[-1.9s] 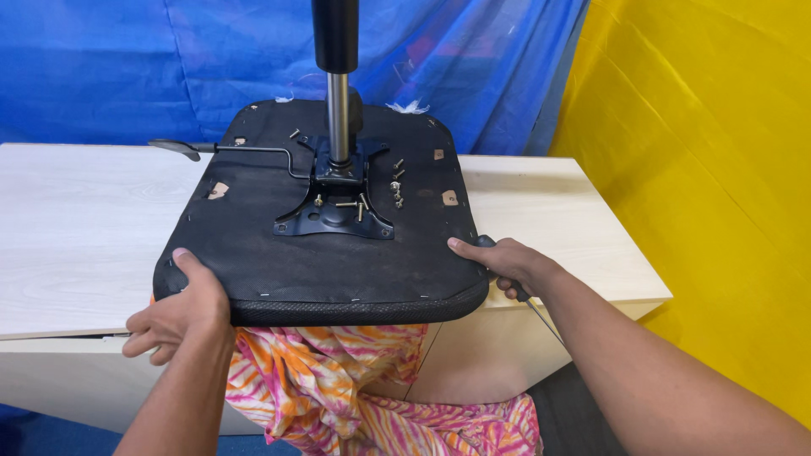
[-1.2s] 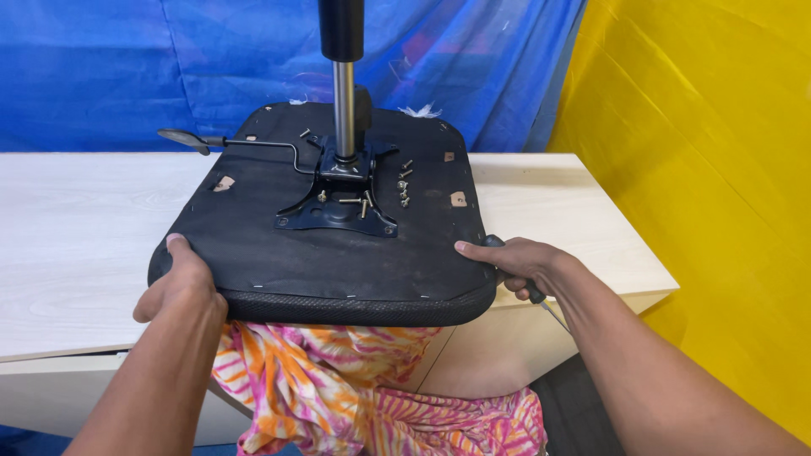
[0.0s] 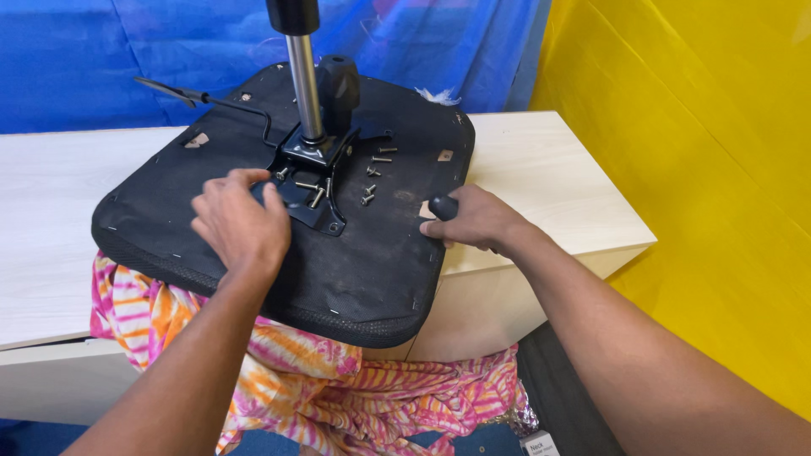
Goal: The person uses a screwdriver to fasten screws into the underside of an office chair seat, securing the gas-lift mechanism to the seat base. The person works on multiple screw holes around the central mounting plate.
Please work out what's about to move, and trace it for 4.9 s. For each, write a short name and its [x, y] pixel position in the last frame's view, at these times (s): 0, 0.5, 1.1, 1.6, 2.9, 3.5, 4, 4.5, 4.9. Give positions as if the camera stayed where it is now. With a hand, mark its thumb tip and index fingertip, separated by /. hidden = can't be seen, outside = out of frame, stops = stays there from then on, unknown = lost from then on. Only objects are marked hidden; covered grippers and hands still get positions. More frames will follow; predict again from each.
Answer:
black office chair seat with gas-lift column: [304, 171] [321, 153] [329, 157] [323, 167] [306, 170] stops
black-handled screwdriver: [469, 237] [490, 251] [490, 260] [437, 204] [380, 193] [373, 198] [351, 208] [349, 199] [327, 133]
small silver screw: hidden hidden hidden [372, 200] [344, 205] [338, 222] [335, 225] stops
left hand: [273, 190]/[261, 179] [315, 202]/[282, 177] [293, 199]/[278, 182] [313, 217]/[302, 183] [307, 225]/[320, 198] [306, 222]/[317, 198] [305, 225]/[317, 200] [326, 228]/[319, 215] [324, 226]/[320, 213]
right hand: [426, 232]/[449, 235] [427, 205]/[457, 225] [436, 205]/[445, 229] [410, 197]/[431, 185] [349, 202]/[349, 202] [345, 216]/[346, 214] [331, 221]/[339, 213] [330, 215]/[345, 177] [266, 76]/[289, 121]

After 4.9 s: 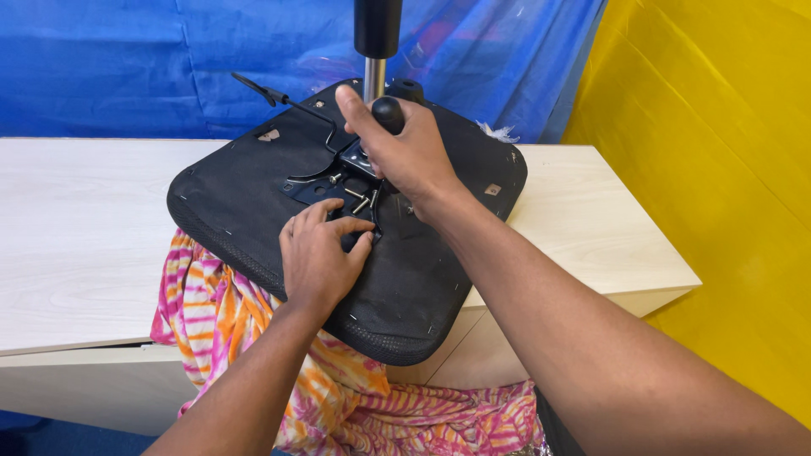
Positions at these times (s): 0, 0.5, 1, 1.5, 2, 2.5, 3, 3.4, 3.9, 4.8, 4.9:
black-handled screwdriver: [390, 152] [398, 180] [392, 179] [390, 177] [378, 175] stops
right hand: [346, 100]/[356, 140] [413, 69]/[390, 130] [408, 70]/[389, 126] [399, 67]/[381, 135] [371, 89]/[357, 121] [387, 86]/[352, 120] [373, 87]/[365, 113] [361, 92]/[372, 116] [390, 86]/[351, 117] [372, 96]/[364, 121] [371, 98]/[371, 117]

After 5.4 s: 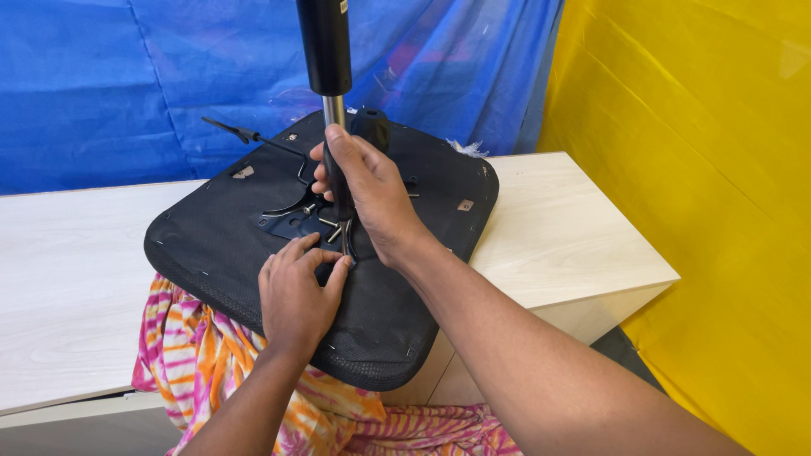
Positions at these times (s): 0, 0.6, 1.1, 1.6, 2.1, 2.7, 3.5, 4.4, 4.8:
right hand: [337, 129]/[314, 157] [353, 132]/[315, 156] [320, 136]/[326, 166] [300, 148]/[321, 168] [320, 142]/[313, 157] [318, 139]/[305, 162] [312, 146]/[324, 156] [337, 128]/[325, 159] [312, 145]/[322, 159]

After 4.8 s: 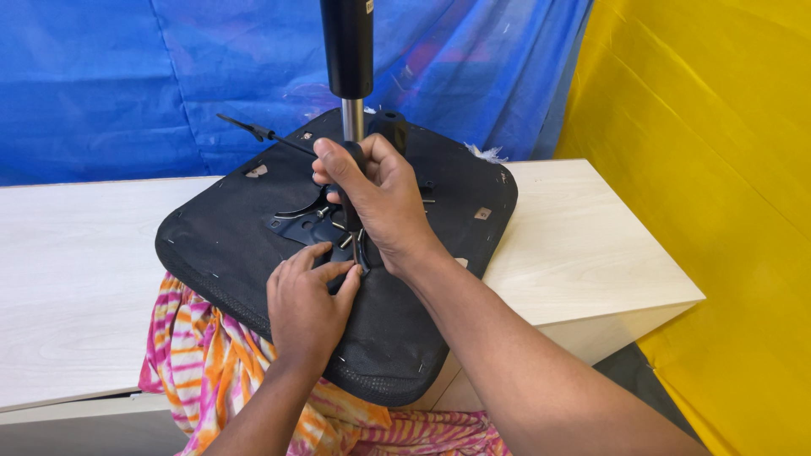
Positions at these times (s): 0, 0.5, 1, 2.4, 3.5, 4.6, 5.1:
right hand: [326, 147]/[336, 161] [364, 132]/[329, 164] [341, 132]/[341, 159] [376, 129]/[337, 161] [329, 142]/[346, 158] [337, 137]/[342, 162] [382, 125]/[341, 168]

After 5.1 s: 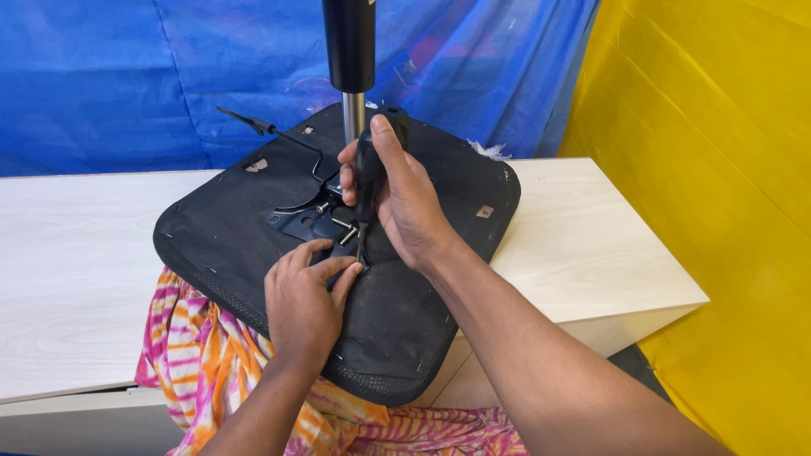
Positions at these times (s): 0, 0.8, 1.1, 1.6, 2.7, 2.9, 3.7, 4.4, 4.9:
right hand: [387, 120]/[345, 163] [349, 135]/[328, 165] [333, 136]/[342, 156] [343, 142]/[346, 158] [374, 130]/[329, 157] [346, 139]/[335, 165] [328, 146]/[339, 166] [337, 147]/[344, 166] [368, 140]/[325, 156]

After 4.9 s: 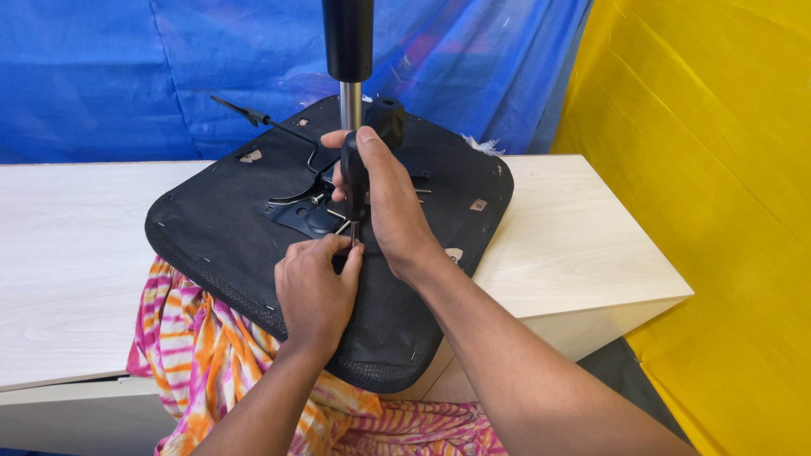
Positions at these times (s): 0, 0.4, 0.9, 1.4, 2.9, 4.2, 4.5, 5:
right hand: [370, 130]/[325, 146] [316, 144]/[350, 157] [347, 132]/[331, 160] [376, 123]/[337, 143] [353, 123]/[321, 149] [331, 130]/[339, 157] [326, 94]/[336, 147] [327, 83]/[325, 155]

